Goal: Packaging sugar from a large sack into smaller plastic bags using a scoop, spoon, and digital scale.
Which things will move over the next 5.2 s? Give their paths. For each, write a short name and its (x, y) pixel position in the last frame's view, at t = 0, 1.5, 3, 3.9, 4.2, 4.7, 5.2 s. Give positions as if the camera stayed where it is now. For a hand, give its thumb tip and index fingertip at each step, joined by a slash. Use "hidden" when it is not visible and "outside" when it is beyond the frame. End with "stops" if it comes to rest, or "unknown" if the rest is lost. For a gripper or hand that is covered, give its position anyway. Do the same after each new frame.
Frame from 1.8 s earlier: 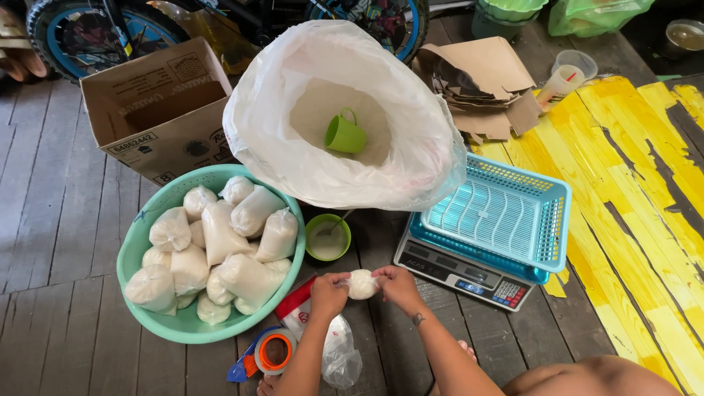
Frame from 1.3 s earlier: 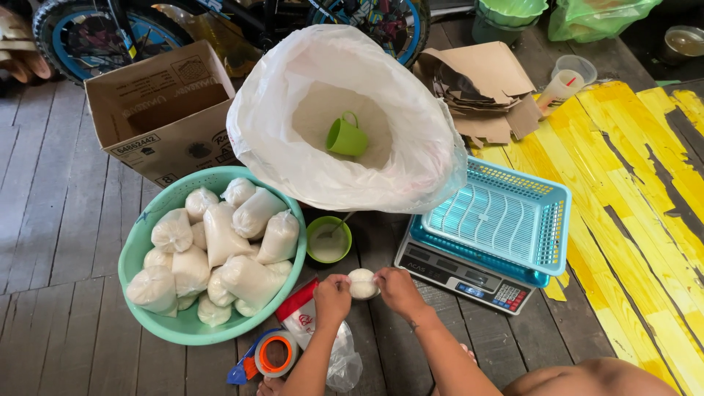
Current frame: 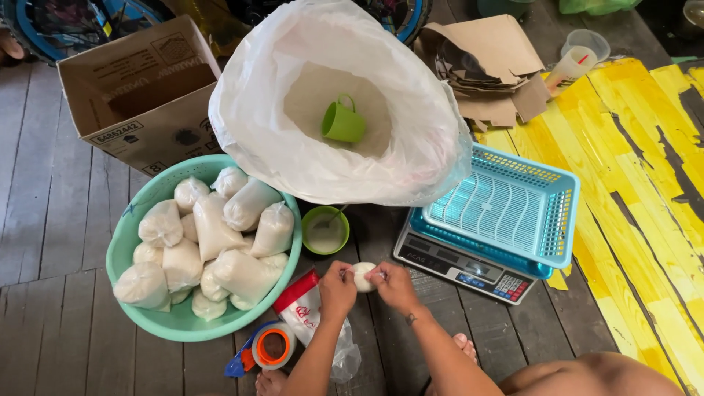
left hand: (347, 272)/(351, 270) (344, 282)/(351, 271) (348, 274)/(345, 279) (349, 278)/(353, 270) (349, 276)/(351, 277) (349, 276)/(349, 281) (359, 274)/(368, 277)
right hand: (371, 275)/(370, 275) (381, 279)/(379, 271) (376, 276)/(383, 284) (377, 275)/(377, 278) (380, 274)/(375, 275) (375, 282)/(383, 291) (374, 293)/(375, 302)

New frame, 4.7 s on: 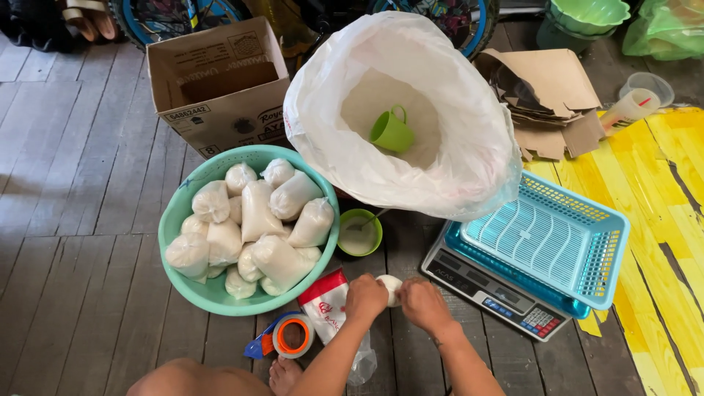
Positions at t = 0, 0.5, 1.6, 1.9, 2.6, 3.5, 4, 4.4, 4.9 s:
left hand: (376, 281)/(374, 287) (388, 281)/(395, 286) (394, 286)/(385, 289) (387, 291)/(391, 296) (388, 308)/(388, 308) (377, 285)/(385, 280) (381, 285)/(386, 283) (382, 283)/(383, 285) (370, 281)/(381, 283)
right hand: (401, 292)/(408, 302) (399, 303)/(398, 312) (401, 290)/(401, 295) (396, 291)/(395, 295) (401, 297)/(394, 301) (395, 292)/(398, 297) (390, 289)/(392, 290) (389, 289)/(394, 296) (395, 297)/(394, 305)

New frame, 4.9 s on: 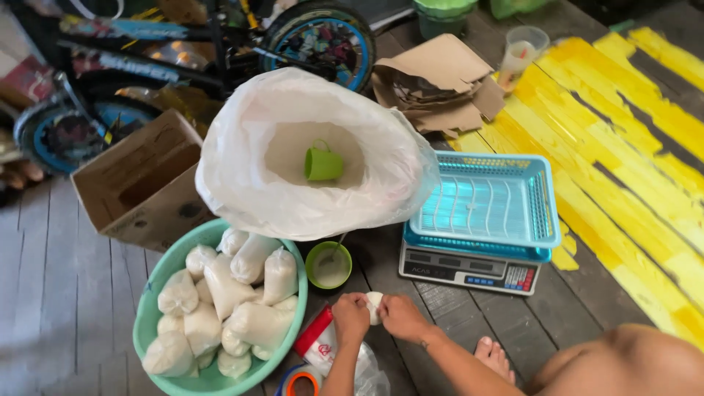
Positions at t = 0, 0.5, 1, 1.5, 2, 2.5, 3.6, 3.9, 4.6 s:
left hand: (357, 304)/(368, 301) (357, 301)/(366, 298) (365, 302)/(365, 298) (360, 301)/(368, 304) (355, 317)/(365, 304) (361, 299)/(374, 300) (372, 303)/(380, 309) (375, 300)/(379, 303) (368, 303)/(373, 297)
right hand: (384, 309)/(386, 318) (384, 302)/(387, 306) (381, 304)/(380, 298) (393, 309)/(391, 314) (390, 304)/(385, 311) (385, 307)/(385, 316) (389, 287)/(377, 284) (379, 303)/(380, 303) (380, 302)/(380, 304)

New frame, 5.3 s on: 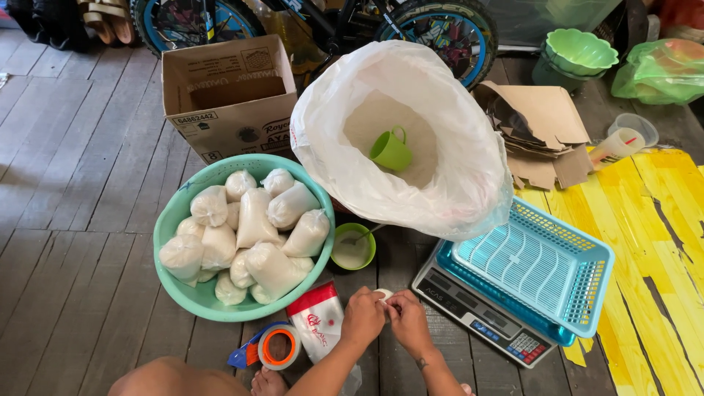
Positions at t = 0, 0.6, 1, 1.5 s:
left hand: (375, 302)/(385, 298) (371, 302)/(372, 306) (377, 309)/(376, 310) (365, 295)/(375, 293)

